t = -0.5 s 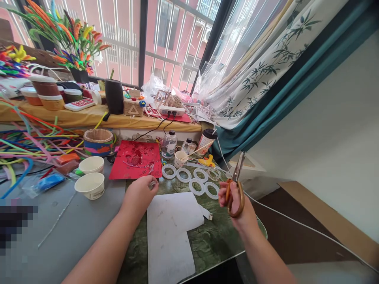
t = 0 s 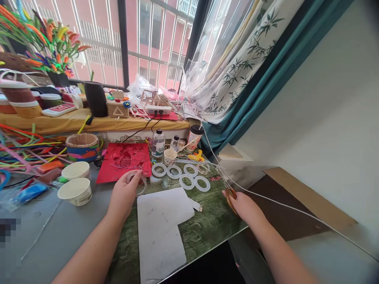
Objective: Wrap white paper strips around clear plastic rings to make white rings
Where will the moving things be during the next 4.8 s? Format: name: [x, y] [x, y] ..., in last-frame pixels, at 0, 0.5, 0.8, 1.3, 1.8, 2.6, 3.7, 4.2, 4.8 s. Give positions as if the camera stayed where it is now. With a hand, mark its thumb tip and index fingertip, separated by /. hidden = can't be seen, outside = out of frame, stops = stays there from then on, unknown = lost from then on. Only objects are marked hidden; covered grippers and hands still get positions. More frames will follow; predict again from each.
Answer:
clear plastic ring: [139, 185] [129, 181] [129, 179] [136, 188] [133, 184] [144, 186] [141, 190] [148, 193] [147, 192]
small white paper strip: [195, 205] [195, 205] [195, 205] [196, 203] [205, 204] [162, 195] [149, 203] [157, 195] [155, 203]
left hand: [142, 171]/[142, 173] [137, 170]/[135, 170] [135, 169]/[132, 167] [134, 168]/[139, 175] [141, 172]/[135, 173] [138, 173]/[149, 170] [138, 171]/[145, 176] [146, 176]/[149, 180] [146, 176]/[151, 180]
right hand: [223, 191]/[230, 203] [225, 196]/[231, 203] [223, 192]/[222, 198] [203, 207]/[196, 206] [210, 207]/[202, 205] [168, 201]/[159, 194] [143, 205]/[141, 208] [149, 188]/[152, 206] [146, 202]/[145, 213]

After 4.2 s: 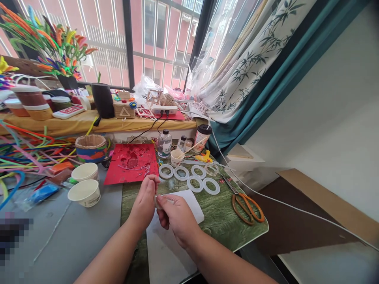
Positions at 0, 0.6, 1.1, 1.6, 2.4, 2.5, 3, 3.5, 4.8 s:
clear plastic ring: [156, 196] [155, 194] [161, 185] [159, 187] [156, 190] [157, 189] [155, 188] [148, 189] [157, 199]
small white paper strip: [165, 199] [163, 207] [167, 196] [170, 200] [157, 198] [156, 197] [148, 196] [156, 198] [153, 215]
left hand: [154, 178]/[157, 182] [154, 178]/[159, 182] [158, 182]/[161, 174] unknown
right hand: [157, 191]/[160, 209] [155, 206]/[154, 216] [161, 190]/[160, 202] [164, 193]/[162, 207] [157, 206]/[146, 195] [157, 213]/[147, 197] [151, 200]/[145, 183] [152, 194]/[145, 197] [164, 221]/[151, 209]

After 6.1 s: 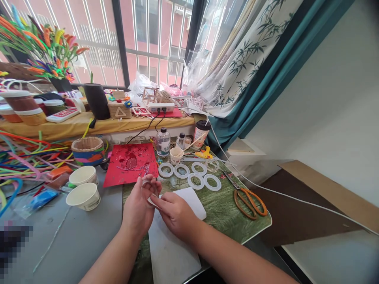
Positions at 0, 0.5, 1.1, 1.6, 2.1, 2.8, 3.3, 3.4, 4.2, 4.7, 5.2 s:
small white paper strip: [152, 202] [150, 211] [152, 210] [150, 212] [152, 210] [165, 201] [157, 208] [165, 202] [158, 213] [153, 203] [151, 204]
left hand: [141, 175]/[150, 177] [135, 178]/[144, 178] [132, 179]/[142, 181] [131, 176]/[143, 181] [137, 178]/[147, 181] [147, 189]/[158, 186] [143, 183]/[152, 182] [145, 184]/[155, 182] [147, 185]/[157, 182] [139, 178]/[148, 177] [140, 177]/[149, 174]
right hand: [159, 208]/[147, 199] [157, 215]/[146, 202] [155, 216]/[145, 201] [154, 219]/[143, 205] [154, 213]/[142, 207] [156, 198]/[156, 215] [155, 207]/[146, 214] [156, 197]/[150, 215] [157, 215]/[145, 202] [151, 203]/[140, 201] [153, 205]/[143, 207]

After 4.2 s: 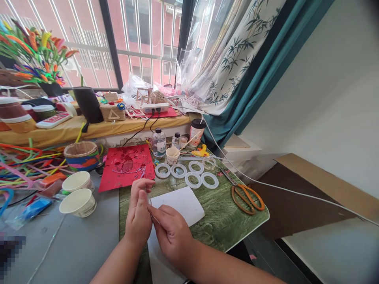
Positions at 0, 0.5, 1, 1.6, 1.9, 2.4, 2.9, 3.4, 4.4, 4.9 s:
clear plastic ring: [149, 201] [143, 196] [143, 198] [144, 197] [144, 193] [146, 195] [151, 197] [162, 196] [157, 194] [160, 199]
small white paper strip: [153, 216] [148, 206] [147, 207] [147, 210] [153, 194] [148, 208] [159, 191] [170, 185] [166, 195] [167, 195]
left hand: [141, 188]/[151, 184] [133, 182]/[143, 180] [135, 180]/[144, 177] [134, 182]/[145, 178] [136, 184]/[147, 178] [137, 180]/[147, 180] [150, 183]/[150, 179] [160, 185]/[159, 182] [152, 184]/[159, 178] [168, 201]/[162, 179]
right hand: [153, 218]/[140, 206] [146, 206]/[134, 205] [148, 208]/[138, 211] [150, 214]/[136, 202] [146, 196]/[134, 193] [153, 212]/[140, 200] [163, 195]/[156, 189] [172, 184]/[166, 187] [168, 186]/[162, 181] [170, 194]/[168, 194]

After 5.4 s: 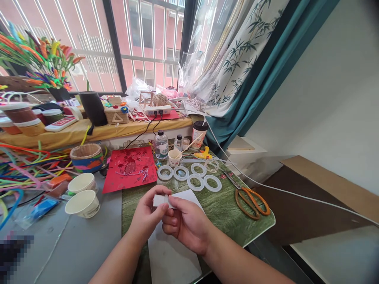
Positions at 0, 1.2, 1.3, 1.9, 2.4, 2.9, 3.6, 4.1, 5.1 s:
clear plastic ring: [165, 204] [160, 206] [160, 206] [147, 195] [157, 196] [164, 205] [157, 208] [154, 204] [160, 202]
small white paper strip: [162, 201] [165, 201] [165, 201] [166, 196] [170, 198] [166, 203] [158, 205] [162, 204] [165, 203]
left hand: [168, 201]/[168, 193] [168, 206]/[166, 193] [168, 206]/[167, 193] [140, 182]/[149, 178] [162, 193]/[166, 187] [171, 205]/[173, 194] [166, 210]/[161, 189] [161, 200]/[161, 198] [165, 199]/[166, 197]
right hand: [167, 195]/[167, 204] [168, 199]/[171, 218] [169, 199]/[170, 217] [169, 197]/[166, 205] [168, 198]/[171, 203] [169, 195]/[174, 204] [162, 200]/[166, 210] [161, 199]/[167, 212] [161, 199]/[168, 209]

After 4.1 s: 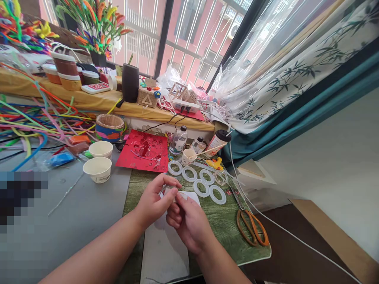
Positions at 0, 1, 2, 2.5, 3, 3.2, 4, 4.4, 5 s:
clear plastic ring: [168, 192] [171, 191] [165, 189] [170, 186] [173, 190] [162, 184] [174, 191] [175, 195] [185, 191]
small white paper strip: [176, 194] [176, 195] [178, 191] [180, 192] [184, 191] [172, 196] [184, 188] [183, 189] [190, 182]
left hand: [176, 190]/[176, 188] [177, 190]/[179, 189] [163, 170]/[168, 177] [173, 182]/[177, 183] [178, 187]/[179, 187] [162, 169]/[167, 175] [176, 178]/[174, 175] [176, 181]/[173, 183] [184, 185]/[179, 180]
right hand: [177, 190]/[177, 204] [176, 189]/[177, 201] [177, 189]/[170, 191] [173, 188]/[171, 201] [174, 187]/[180, 198] [170, 197]/[162, 193] [187, 188]/[181, 183] [188, 188]/[179, 187] [193, 182]/[187, 184]

